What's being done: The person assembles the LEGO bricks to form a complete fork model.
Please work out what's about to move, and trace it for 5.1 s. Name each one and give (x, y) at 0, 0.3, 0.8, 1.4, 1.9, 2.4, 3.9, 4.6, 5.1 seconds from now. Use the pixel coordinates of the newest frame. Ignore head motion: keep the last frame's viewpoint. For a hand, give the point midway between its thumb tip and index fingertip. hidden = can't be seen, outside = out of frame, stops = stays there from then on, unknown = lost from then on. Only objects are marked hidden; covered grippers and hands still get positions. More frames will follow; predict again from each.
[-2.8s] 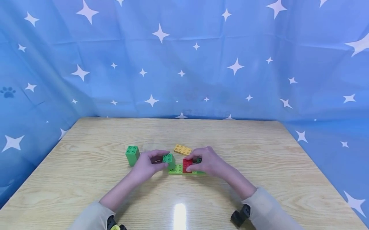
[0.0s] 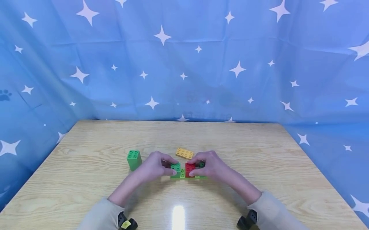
small green square brick: (176, 170) (176, 170) (175, 170) (176, 170) (178, 173) (178, 173) (183, 165) (183, 165) (178, 163)
lime plate assembly with red and green bricks: (190, 171) (190, 171) (190, 170) (191, 172) (192, 174) (192, 174) (198, 167) (197, 166) (192, 165)
yellow flat plate: (184, 153) (184, 153) (184, 153) (184, 153) (184, 153) (185, 153) (175, 167) (184, 173) (186, 173)
left hand: (183, 169) (183, 168) (182, 167) (184, 167) (182, 149) (185, 152) (179, 168) (183, 170) (182, 164)
right hand: (192, 170) (192, 170) (192, 170) (193, 170) (194, 173) (195, 173) (202, 166) (201, 165) (196, 164)

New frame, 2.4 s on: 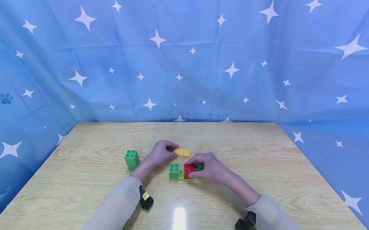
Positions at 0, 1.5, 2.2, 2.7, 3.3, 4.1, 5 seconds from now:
small green square brick: (174, 171) (180, 164) (179, 163) (175, 162) (171, 160) stops
lime plate assembly with red and green bricks: (189, 172) (194, 165) (193, 164) (188, 163) (184, 163) stops
yellow flat plate: (182, 152) (172, 166) (181, 171) stops
left hand: (182, 152) (176, 167) (180, 169) (179, 163) (182, 161) stops
right hand: (191, 171) (197, 165) (197, 163) (192, 162) (187, 162) stops

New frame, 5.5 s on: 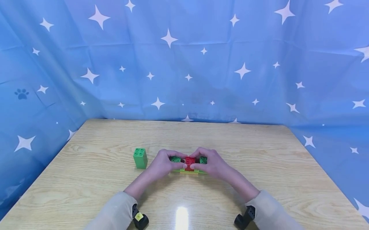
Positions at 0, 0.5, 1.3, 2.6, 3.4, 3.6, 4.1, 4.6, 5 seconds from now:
small green square brick: (176, 160) (176, 160) (176, 163) (177, 159) (172, 149) stops
lime plate assembly with red and green bricks: (190, 164) (190, 165) (190, 164) (191, 163) (186, 155) stops
yellow flat plate: (189, 172) (189, 172) (189, 173) (187, 171) (181, 163) stops
tall green brick: (141, 158) (141, 158) hidden (141, 159) (158, 163) (164, 165) (174, 168) (180, 169) (180, 169)
left hand: (192, 162) (192, 161) (171, 150) (142, 155) (161, 162) (167, 163) (178, 165) (183, 165) (183, 164)
right hand: (194, 163) (194, 163) (195, 165) (193, 163) (189, 156) stops

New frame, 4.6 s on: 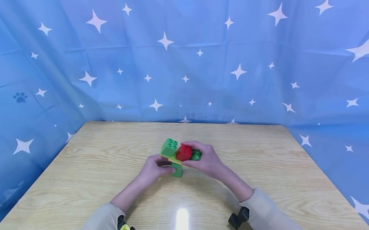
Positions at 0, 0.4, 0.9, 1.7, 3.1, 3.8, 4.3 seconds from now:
small green square brick: (170, 148) (169, 148) (169, 146) (166, 150) (162, 154) stops
left hand: (180, 165) (180, 164) (172, 145) (183, 151) (179, 156) (180, 152) (181, 153)

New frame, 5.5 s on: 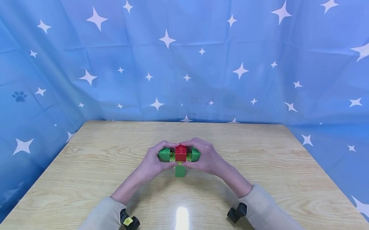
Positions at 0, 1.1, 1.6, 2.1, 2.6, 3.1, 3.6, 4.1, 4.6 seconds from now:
small green square brick: (164, 155) (165, 153) (165, 153) (165, 152) (169, 141) (171, 135) (174, 134) stops
lime plate assembly with red and green bricks: (180, 155) (181, 155) (181, 155) (181, 154) (184, 143) (184, 137) stops
yellow flat plate: (180, 164) (181, 165) (181, 165) (181, 164) (184, 154) (184, 146) (186, 142) stops
tall green brick: (180, 171) (180, 171) (180, 171) (181, 171) (183, 165) (184, 159) (186, 154) stops
left hand: (182, 155) (175, 152) (165, 151) (166, 153) (170, 143) (172, 136) (176, 134) stops
right hand: (185, 155) (191, 153) (205, 152) (207, 155) (207, 144) (207, 138) (206, 135) stops

